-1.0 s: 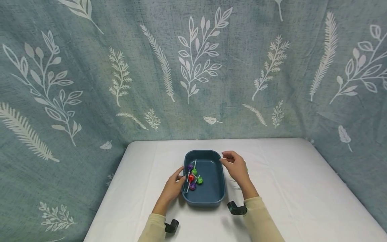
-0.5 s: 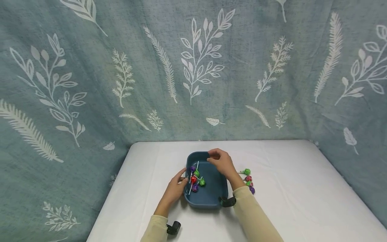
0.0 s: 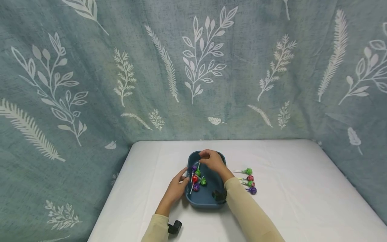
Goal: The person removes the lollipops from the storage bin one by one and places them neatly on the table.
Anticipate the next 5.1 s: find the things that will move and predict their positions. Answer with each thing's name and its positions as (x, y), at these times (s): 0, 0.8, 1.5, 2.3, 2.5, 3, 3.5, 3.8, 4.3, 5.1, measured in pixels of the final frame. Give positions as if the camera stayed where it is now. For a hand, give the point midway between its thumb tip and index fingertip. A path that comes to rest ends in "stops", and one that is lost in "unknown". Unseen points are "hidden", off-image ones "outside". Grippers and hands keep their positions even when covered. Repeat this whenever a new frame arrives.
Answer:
purple lollipop: (194, 169) (193, 168) (195, 168) (203, 160) (203, 160) (208, 162) (215, 166) (220, 169) (231, 173) (253, 187)
right hand: (204, 156) (199, 164) (199, 165) (206, 158) (206, 158) (211, 161) (218, 164) (223, 167) (234, 170) (256, 185)

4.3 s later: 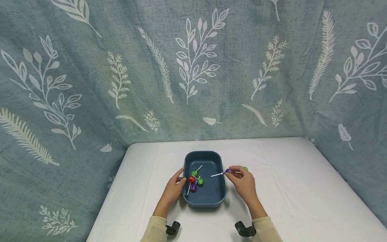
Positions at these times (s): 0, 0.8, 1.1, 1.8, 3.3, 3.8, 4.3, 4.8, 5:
purple lollipop: (227, 171) (249, 185) (250, 191) (250, 195) hidden hidden (252, 195) stops
right hand: (230, 169) (252, 183) (254, 189) (254, 192) (227, 164) (215, 159) (208, 158) (200, 164) (198, 168)

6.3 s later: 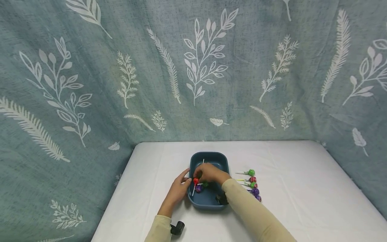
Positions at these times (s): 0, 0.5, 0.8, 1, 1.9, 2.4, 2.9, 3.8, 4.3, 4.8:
red lollipop: (196, 181) (196, 180) (198, 176) (199, 172) (210, 163) (225, 159) (247, 160) (272, 173) stops
right hand: (201, 179) (201, 178) (203, 173) (204, 170) (216, 162) (231, 158) (252, 158) (276, 172) stops

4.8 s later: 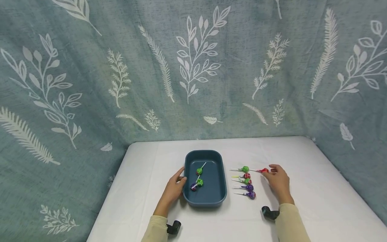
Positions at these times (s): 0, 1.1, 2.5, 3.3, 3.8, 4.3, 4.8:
green lollipop: (200, 171) (200, 171) (199, 171) (198, 170) (199, 167) (200, 161) (207, 158)
right hand: (269, 168) (237, 151) (204, 170) (202, 170) (204, 167) (203, 160) (210, 156)

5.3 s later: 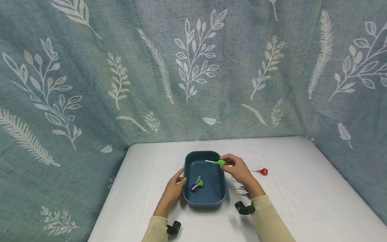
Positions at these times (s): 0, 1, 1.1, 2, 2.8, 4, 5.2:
green lollipop: (221, 163) (260, 172) (262, 173) (265, 178) stops
right hand: (224, 161) (261, 169) (263, 170) (269, 175) (269, 169) (222, 155) (202, 170)

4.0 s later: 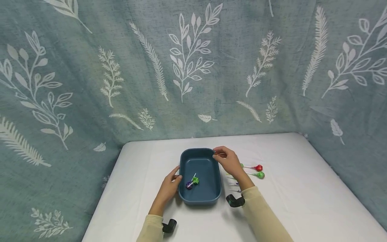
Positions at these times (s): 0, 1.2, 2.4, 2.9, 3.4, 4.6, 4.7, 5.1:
green lollipop: (195, 181) (195, 181) (195, 178) (197, 169) (206, 164) (240, 169) (244, 169) (254, 172)
right hand: (217, 152) (197, 167) (199, 176) (201, 167) (209, 163) (243, 167) (246, 167) (256, 168)

